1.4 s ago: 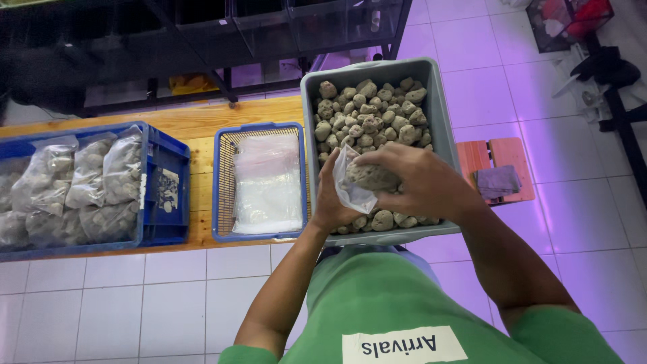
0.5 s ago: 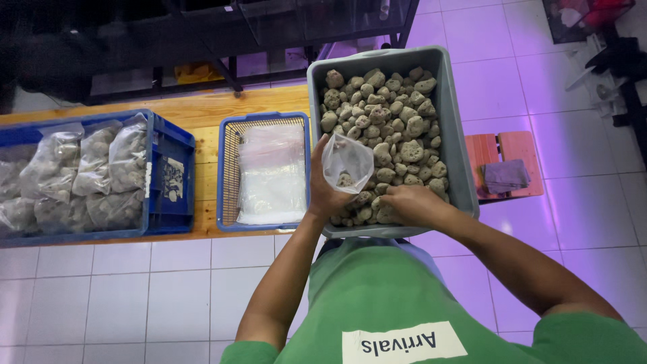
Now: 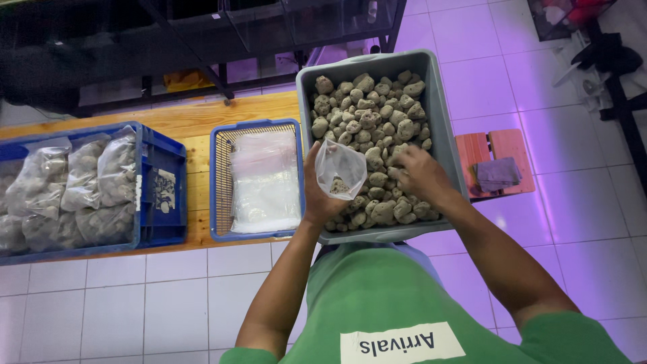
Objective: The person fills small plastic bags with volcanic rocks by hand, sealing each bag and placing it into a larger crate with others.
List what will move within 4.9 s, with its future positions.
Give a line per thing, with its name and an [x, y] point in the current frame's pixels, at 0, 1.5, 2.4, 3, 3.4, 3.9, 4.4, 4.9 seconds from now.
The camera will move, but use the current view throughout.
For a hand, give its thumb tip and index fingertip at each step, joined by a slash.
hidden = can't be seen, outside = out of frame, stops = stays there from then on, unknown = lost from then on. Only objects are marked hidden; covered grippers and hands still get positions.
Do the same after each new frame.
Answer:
right hand: [393, 178]/[396, 166] [372, 159]/[375, 144] [378, 189]/[379, 177] [358, 164]/[358, 142] [379, 198]/[373, 186] [389, 194]/[371, 180] [364, 158]/[363, 133] [364, 183]/[365, 177]

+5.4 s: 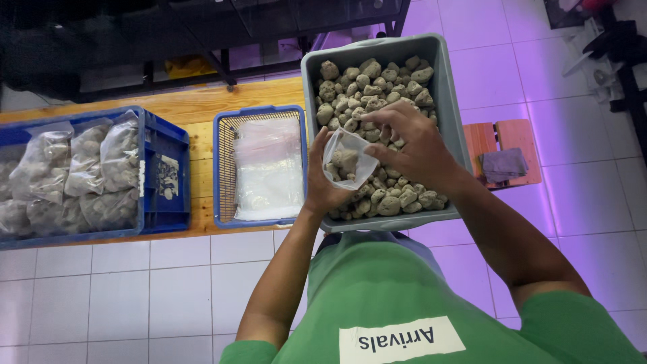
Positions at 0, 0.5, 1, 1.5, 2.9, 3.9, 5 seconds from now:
oblong gray volcanic rock: hidden hidden [385, 147] [335, 169] hidden hidden hidden
right hand: [365, 149]/[365, 121] [399, 216]/[389, 201] [388, 171]/[388, 139] [389, 181]/[391, 172] [375, 154]/[374, 137] [375, 139]/[371, 129] [380, 129]/[382, 121]

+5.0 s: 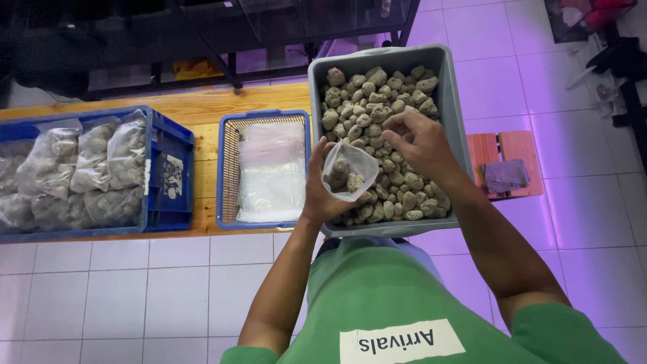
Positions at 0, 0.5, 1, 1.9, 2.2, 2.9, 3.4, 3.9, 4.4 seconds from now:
rounded beige volcanic rock: hidden [397, 155] [343, 182] hidden hidden hidden hidden hidden hidden
rough gray volcanic rock: hidden hidden hidden [379, 133] [340, 173] hidden hidden hidden hidden
right hand: [386, 136]/[388, 128] [389, 167]/[396, 157] [378, 142]/[381, 125] [376, 152]/[389, 126] [388, 137]/[389, 126] [400, 143]/[406, 127] [394, 166]/[396, 152] [395, 149]/[397, 140] [393, 133]/[391, 118]

